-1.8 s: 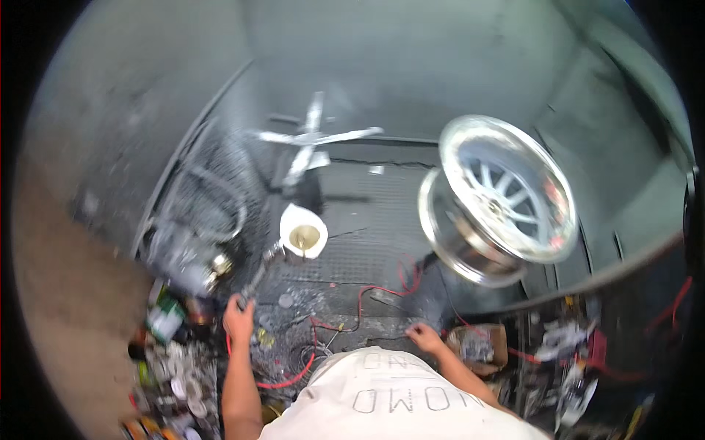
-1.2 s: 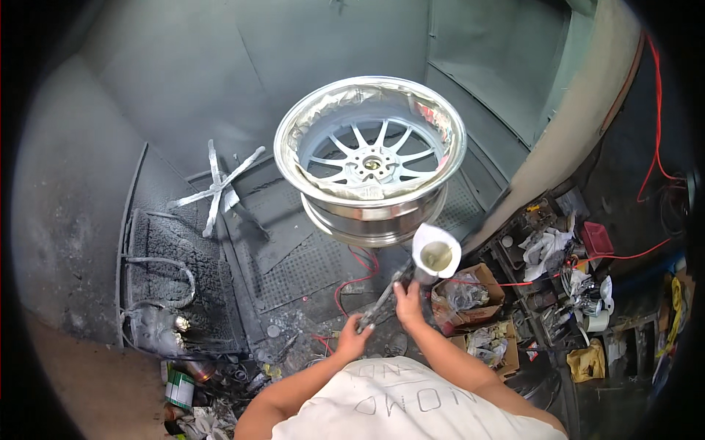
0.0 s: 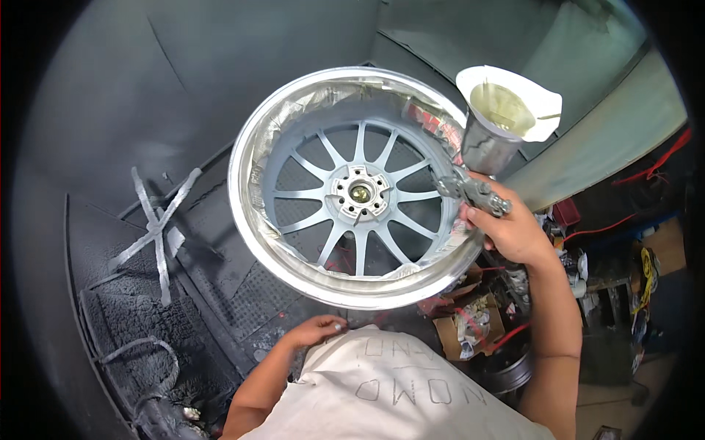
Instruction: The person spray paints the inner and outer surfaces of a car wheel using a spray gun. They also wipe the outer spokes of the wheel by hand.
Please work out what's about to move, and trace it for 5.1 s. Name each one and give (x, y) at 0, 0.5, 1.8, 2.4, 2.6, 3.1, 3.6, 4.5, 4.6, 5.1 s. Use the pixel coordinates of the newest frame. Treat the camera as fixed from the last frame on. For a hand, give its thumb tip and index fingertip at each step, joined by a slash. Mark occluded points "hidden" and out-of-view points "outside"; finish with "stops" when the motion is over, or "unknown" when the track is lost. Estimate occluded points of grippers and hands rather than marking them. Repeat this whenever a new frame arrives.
silver alloy car wheel: (359, 192) (356, 196) (389, 194) (387, 197) (394, 198) (379, 199) (377, 200) (372, 200) (372, 200) (368, 205)
metal spray gun with cup and paper filter: (480, 176) (459, 217) (512, 228) (516, 243) (514, 235) (527, 230) (497, 240) (539, 207) (542, 192) (529, 231)
red air hose: (507, 339) (480, 346) (488, 331) (486, 331) (489, 314) (470, 340) (469, 323) (485, 352) (493, 342) (518, 316)
left hand: (339, 325)/(347, 323) (272, 249)/(284, 247) (339, 289)/(345, 285) (285, 254)/(287, 247) (317, 275)/(323, 269) (321, 300)/(326, 295) (334, 290)/(344, 285) (366, 303)/(373, 300) stops
right hand: (468, 212)/(460, 179) (447, 271)/(433, 225) (496, 265)/(491, 229) (507, 284)/(496, 246) (498, 274)/(494, 240) (511, 261)/(514, 229) (475, 284)/(468, 245) (527, 244)/(522, 205) (532, 223)/(524, 189) (525, 275)/(509, 240)

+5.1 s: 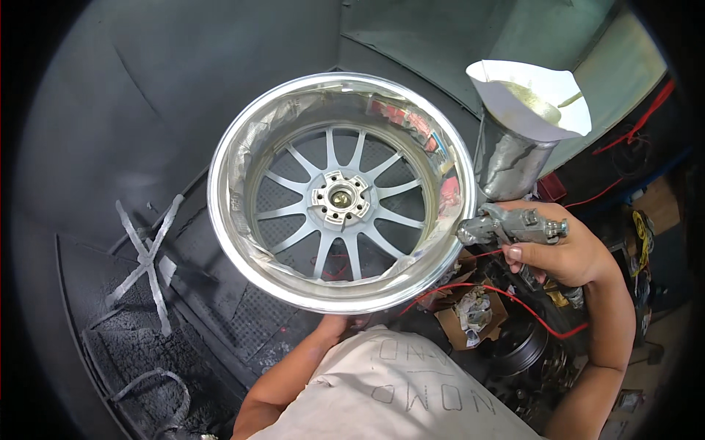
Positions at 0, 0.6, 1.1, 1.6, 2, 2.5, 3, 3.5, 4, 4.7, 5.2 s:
metal spray gun with cup and paper filter: (510, 205) (517, 156) (499, 181) (519, 154) (528, 150) (521, 168) (511, 169) (483, 191) (495, 205) (497, 214) (501, 207)
red air hose: (509, 297) (503, 299) (500, 289) (510, 279) (512, 301) (521, 285) (487, 312) (461, 318) (473, 309) (462, 317) (483, 295)
left hand: (358, 300)/(361, 296) (268, 270)/(277, 265) (313, 293)/(322, 289) (247, 258)/(255, 249) (315, 298)/(327, 291) (247, 252)/(257, 245) (267, 266)/(271, 259) (260, 258)/(265, 251) (307, 293)/(315, 287) (276, 276)/(283, 267) (328, 294)/(336, 296)
right hand: (511, 252)/(490, 216) (520, 200)/(501, 169) (507, 225)/(482, 193) (522, 196)/(501, 164) (528, 191)/(510, 160) (523, 212)/(502, 178) (512, 216)/(498, 175) (482, 258)/(462, 202) (490, 264)/(482, 219) (496, 272)/(485, 224) (495, 260)/(483, 216)

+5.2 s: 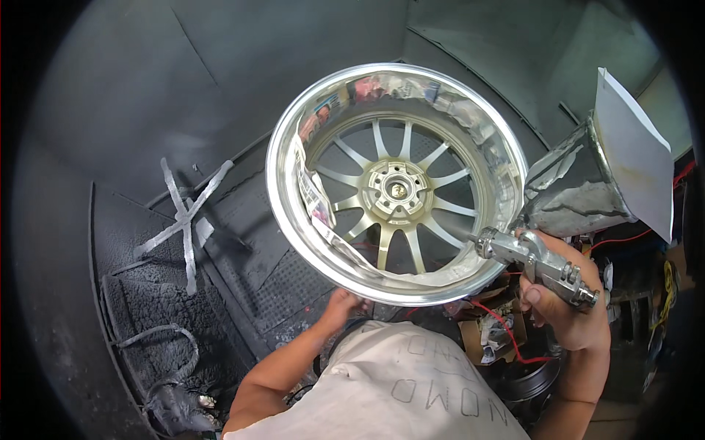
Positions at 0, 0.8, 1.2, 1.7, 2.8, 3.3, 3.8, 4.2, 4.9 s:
metal spray gun with cup and paper filter: (543, 236) (554, 220) (551, 220) (545, 226) (545, 235) (571, 212) (579, 200) (575, 214) (578, 148)
red air hose: (504, 327) (525, 308) (519, 310) (505, 318) (501, 321) (500, 336) (512, 338) (520, 325) (512, 330)
left hand: (357, 289)/(365, 292) (379, 288)/(385, 286) (355, 270)/(361, 265) (341, 273)/(348, 269) (317, 256)/(323, 250) (377, 295)/(385, 297) (306, 243)/(313, 239) (376, 306)/(380, 304) (320, 261)/(327, 257)
right hand: (525, 293)/(523, 242) (540, 273)/(534, 228) (540, 271)/(532, 226) (530, 281)/(525, 228) (541, 294)/(528, 239) (561, 260)/(559, 214) (568, 240)/(562, 199) (569, 267)/(557, 219) (570, 191)/(557, 152)

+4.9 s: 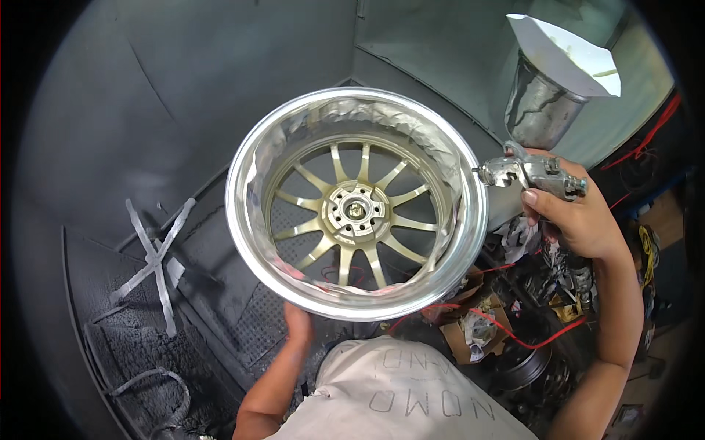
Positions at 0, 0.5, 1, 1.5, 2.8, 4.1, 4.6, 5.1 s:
metal spray gun with cup and paper filter: (533, 154) (499, 222) (537, 205) (505, 214) (508, 266) (442, 330) (333, 392) outside
red air hose: (496, 323) (506, 311) (502, 327) (488, 316) (442, 343) hidden (406, 307) (340, 438)
left hand: (297, 290)/(303, 285) (356, 322)/(359, 318) (343, 323)/(346, 317) (272, 270)/(282, 266) (363, 316)/(367, 312) (365, 371)/(359, 367) (386, 389)/(370, 377) outside
right hand: (530, 193)/(514, 159) (501, 272)/(480, 239) (532, 255)/(523, 227) (495, 271)/(480, 224) (482, 300)/(488, 265) (434, 349)/(430, 331) (343, 390)/(321, 373) (333, 419)/(318, 405)

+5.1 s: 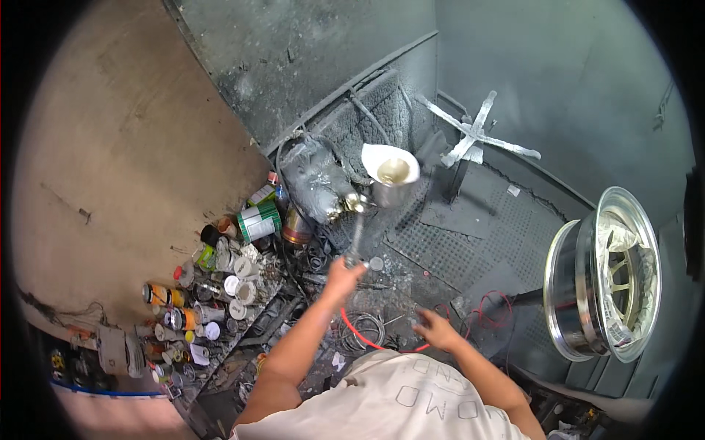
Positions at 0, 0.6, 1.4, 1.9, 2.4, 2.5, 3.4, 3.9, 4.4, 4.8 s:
silver alloy car wheel: (604, 278) (604, 278) (604, 278) (604, 278) (607, 284) (607, 286) (652, 263) (638, 265) (587, 291) (583, 291)
metal spray gun with cup and paper filter: (369, 203) (317, 149) stops
red air hose: (361, 339) (310, 311) (449, 308) stops
left hand: (366, 265)/(360, 265) (303, 196)/(300, 196) (305, 193)/(294, 182) (547, 243)/(555, 235) (649, 243)/(649, 234) (651, 250)/(649, 238) unknown
right hand: (412, 328)/(419, 311) (456, 352)/(465, 346) (455, 348)/(462, 345) (535, 310)/(517, 298) (574, 309)/(560, 295) (574, 311)/(560, 297) (606, 316)/(593, 296) (663, 349)/(661, 322) (616, 336)/(616, 333) (616, 338)/(615, 335)

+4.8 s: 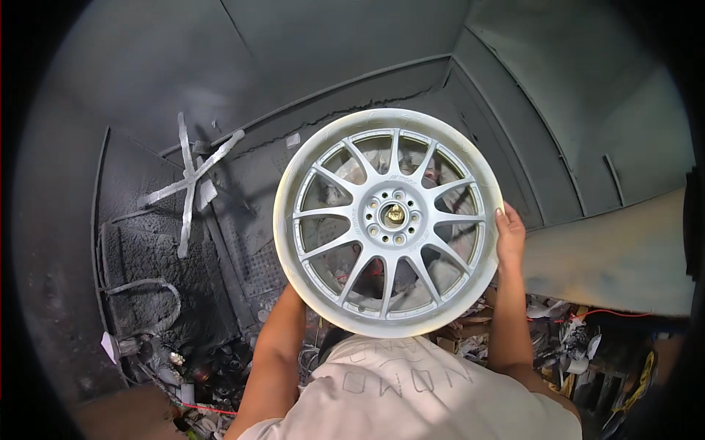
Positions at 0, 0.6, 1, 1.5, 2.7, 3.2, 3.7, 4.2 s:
small whitish wiping cloth: hidden hidden hidden (547, 310) (494, 333) (492, 354) (444, 196) (411, 178)
left hand: (323, 239)/(329, 240) (316, 364)/(319, 360) (299, 325)/(300, 323) (366, 364)/(366, 358) (449, 357)/(449, 334) (485, 368)/(490, 363) (374, 298)/(354, 276) (308, 262)/(304, 246)
right hand: (499, 209)/(497, 201) (420, 328)/(430, 312) (436, 373)/(440, 379) (534, 308)/(550, 302) (504, 342)/(492, 338) (491, 383)/(484, 343) (472, 229)/(445, 199) (433, 196)/(406, 181)

